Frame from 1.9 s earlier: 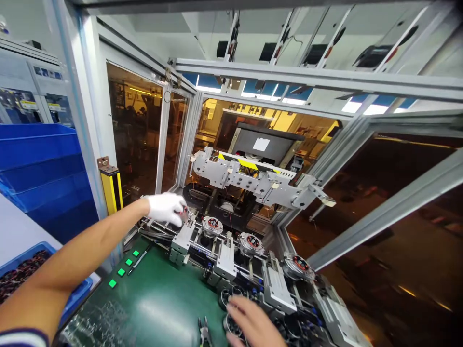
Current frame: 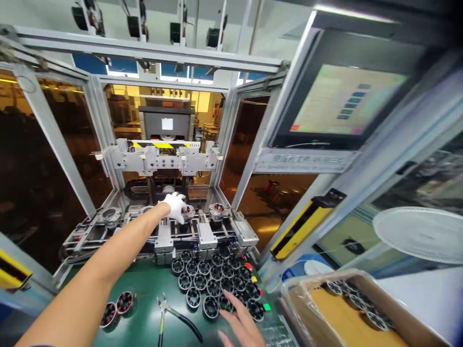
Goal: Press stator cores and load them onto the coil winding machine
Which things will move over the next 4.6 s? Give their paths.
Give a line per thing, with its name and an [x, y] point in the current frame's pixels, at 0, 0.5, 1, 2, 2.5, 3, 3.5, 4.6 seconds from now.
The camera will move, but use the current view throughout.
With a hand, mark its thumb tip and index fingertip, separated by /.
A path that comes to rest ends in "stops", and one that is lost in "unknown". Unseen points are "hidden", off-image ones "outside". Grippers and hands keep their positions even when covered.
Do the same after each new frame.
copper-wound stator: [187, 210] [165, 216] outside outside outside stops
copper-wound stator: [218, 209] [218, 209] [223, 212] outside stops
bare gray and black stator core: [211, 307] [211, 307] [211, 307] [197, 304] outside [94, 333] [102, 262] [113, 219]
left hand: [187, 221]/[187, 210] [170, 234]/[162, 232] outside [135, 333]/[127, 319] outside/[149, 317] outside/[101, 317] unknown
right hand: [228, 329]/[219, 314] [229, 251]/[227, 243] [216, 213]/[224, 215] [200, 312]/[196, 306] outside [105, 331]/[103, 345] [108, 266]/[115, 273] [113, 222]/[115, 219]

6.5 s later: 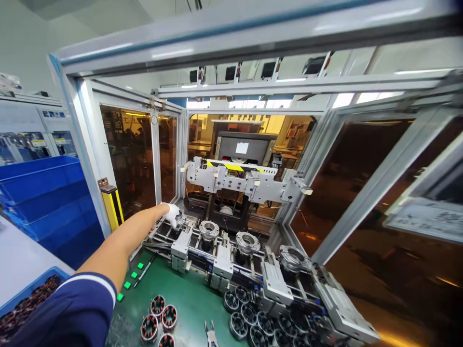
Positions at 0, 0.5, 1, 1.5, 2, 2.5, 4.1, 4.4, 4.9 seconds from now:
bare gray and black stator core: [177, 218] [176, 216] [191, 274] [174, 305] [213, 223] [217, 228] [215, 224] stops
bare gray and black stator core: hidden hidden hidden hidden hidden hidden outside outside [181, 332]
left hand: [181, 221]/[178, 219] [184, 216]/[181, 214] [194, 286]/[199, 275] [174, 323]/[175, 309] [143, 344]/[141, 303] [44, 328]/[125, 284] unknown

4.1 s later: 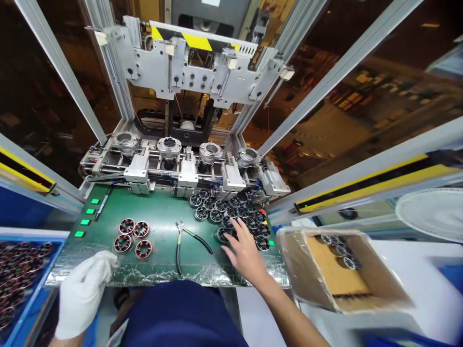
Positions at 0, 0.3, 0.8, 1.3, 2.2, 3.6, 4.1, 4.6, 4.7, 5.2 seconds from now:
bare gray and black stator core: [225, 234] [191, 258] [146, 255] [129, 144] [126, 144] [117, 145] [122, 139] stops
bare gray and black stator core: hidden hidden hidden hidden hidden [233, 234] [233, 234] [233, 238] [216, 249] [174, 245]
right hand: [227, 242]/[224, 237] [205, 261]/[200, 263] [152, 254]/[144, 259] [127, 154]/[129, 155] [122, 149]/[123, 146] unknown

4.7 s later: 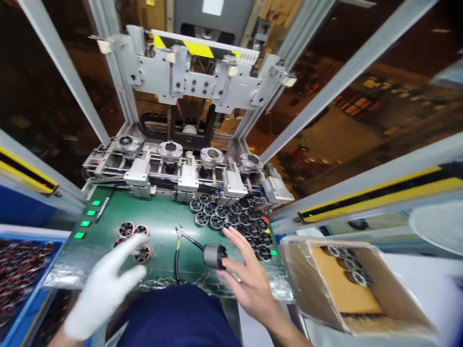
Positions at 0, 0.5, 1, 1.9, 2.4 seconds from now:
bare gray and black stator core: [215, 256] [171, 250] [211, 150] [209, 155] [211, 155]
left hand: [145, 265]/[144, 239] [163, 263]/[161, 237] [104, 255]/[102, 243] [109, 252]/[105, 242] [113, 250]/[109, 241]
right hand: [223, 264]/[217, 263] [176, 256]/[169, 257] [211, 153]/[210, 152] [219, 167]/[208, 156] [207, 226]/[202, 221]

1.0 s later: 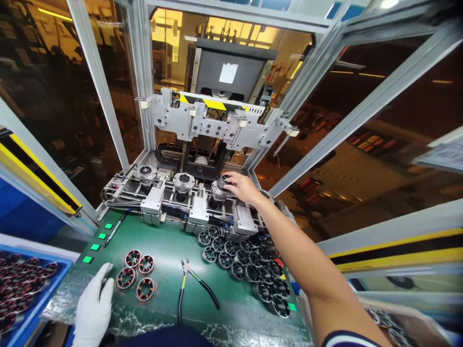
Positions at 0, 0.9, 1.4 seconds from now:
left hand: [111, 281]/[109, 267] [116, 279]/[113, 266] [120, 277]/[117, 265]
right hand: [224, 185]/[223, 184] [232, 199]/[221, 188] [218, 262]/[212, 256]

